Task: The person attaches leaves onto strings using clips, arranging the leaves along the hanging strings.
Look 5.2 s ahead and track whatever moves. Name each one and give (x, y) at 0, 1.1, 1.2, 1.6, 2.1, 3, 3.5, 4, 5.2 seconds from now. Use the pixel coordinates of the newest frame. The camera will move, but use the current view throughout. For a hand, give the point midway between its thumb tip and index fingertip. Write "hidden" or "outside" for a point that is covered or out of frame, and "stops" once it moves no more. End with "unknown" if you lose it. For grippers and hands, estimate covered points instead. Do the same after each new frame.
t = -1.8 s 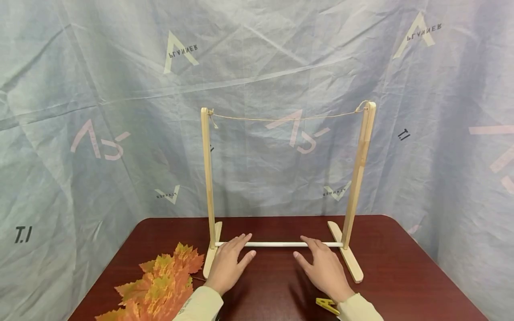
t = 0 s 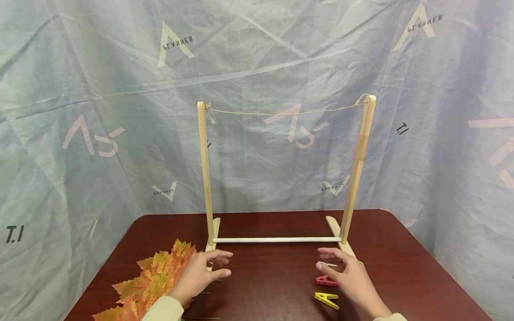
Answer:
teal clothespin: hidden hidden hidden outside outside outside outside (338, 319) (330, 277)
orange maple leaf: (124, 314) (124, 314) (124, 314) (124, 314) (124, 314) (125, 314) (131, 313) (136, 312) (166, 309)
left hand: (244, 263) (230, 284) (228, 285) (223, 297) (213, 313) outside unknown
right hand: (325, 256) (339, 278) (340, 280) (343, 292) (346, 310) outside outside (349, 320) (336, 274)

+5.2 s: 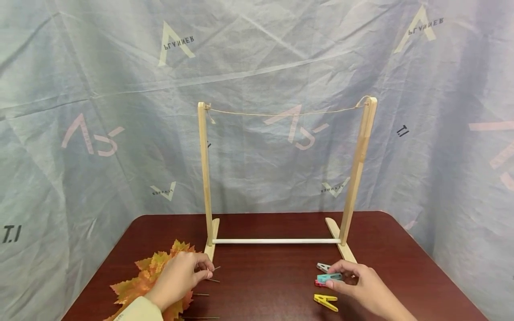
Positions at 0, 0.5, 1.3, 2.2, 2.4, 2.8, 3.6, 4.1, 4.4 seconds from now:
teal clothespin: (329, 279) (326, 264) (322, 239) (310, 219) (307, 212) (302, 191) (281, 156) (264, 126) (257, 114)
orange maple leaf: (165, 310) (182, 297) (207, 279) (226, 254) (229, 249) (232, 236) (236, 204) (243, 188) (244, 180)
left hand: (223, 273) (233, 250) (242, 232) (249, 206) (250, 201) (254, 188) (256, 155) (258, 135) (256, 127)
right hand: (336, 276) (332, 261) (329, 237) (314, 216) (312, 210) (310, 190) (286, 150) (272, 117) (265, 103)

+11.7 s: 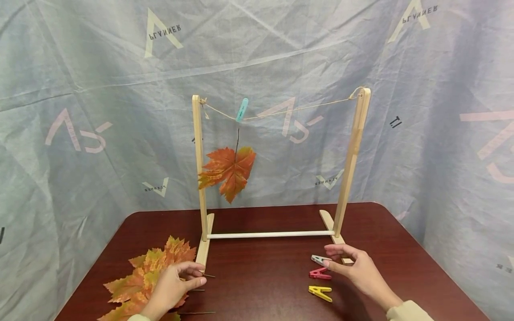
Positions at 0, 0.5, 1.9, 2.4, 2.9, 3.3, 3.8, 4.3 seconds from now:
yellow clothespin: (320, 292) (320, 292) (320, 292) (320, 292) (320, 289) (318, 285) (315, 275) (315, 264)
orange maple leaf: (128, 311) (128, 311) (128, 311) (134, 309) (136, 307) (137, 302) (141, 300) (159, 300)
left hand: (216, 273) (220, 288) (216, 310) (215, 311) (214, 305) (216, 301) (218, 294) (221, 282)
right hand: (332, 253) (331, 268) (328, 292) (330, 293) (330, 292) (328, 286) (325, 273) (323, 262)

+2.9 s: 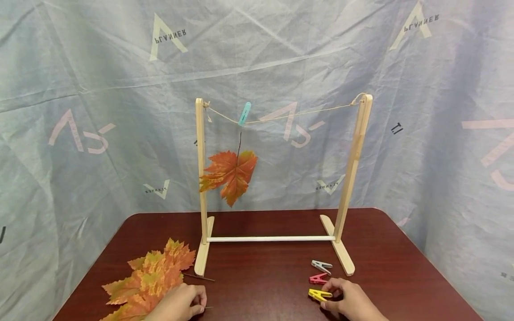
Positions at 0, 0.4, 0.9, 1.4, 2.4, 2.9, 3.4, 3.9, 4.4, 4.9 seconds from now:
yellow clothespin: (320, 295) (318, 290) (315, 280) (316, 269) (310, 243) (310, 233) (309, 216) (305, 204) (308, 183) (306, 155)
orange maple leaf: (137, 309) (137, 304) (142, 302) (160, 302) (192, 294) (205, 283) (223, 264) (233, 249) (249, 236) (256, 217)
left hand: (213, 309) (215, 305) (217, 298) (221, 286) (236, 261) (244, 242) (252, 220) (257, 207) (266, 191) (276, 172)
right hand: (330, 298) (328, 292) (325, 279) (323, 267) (317, 240) (316, 229) (315, 215) (313, 203) (316, 182) (316, 154)

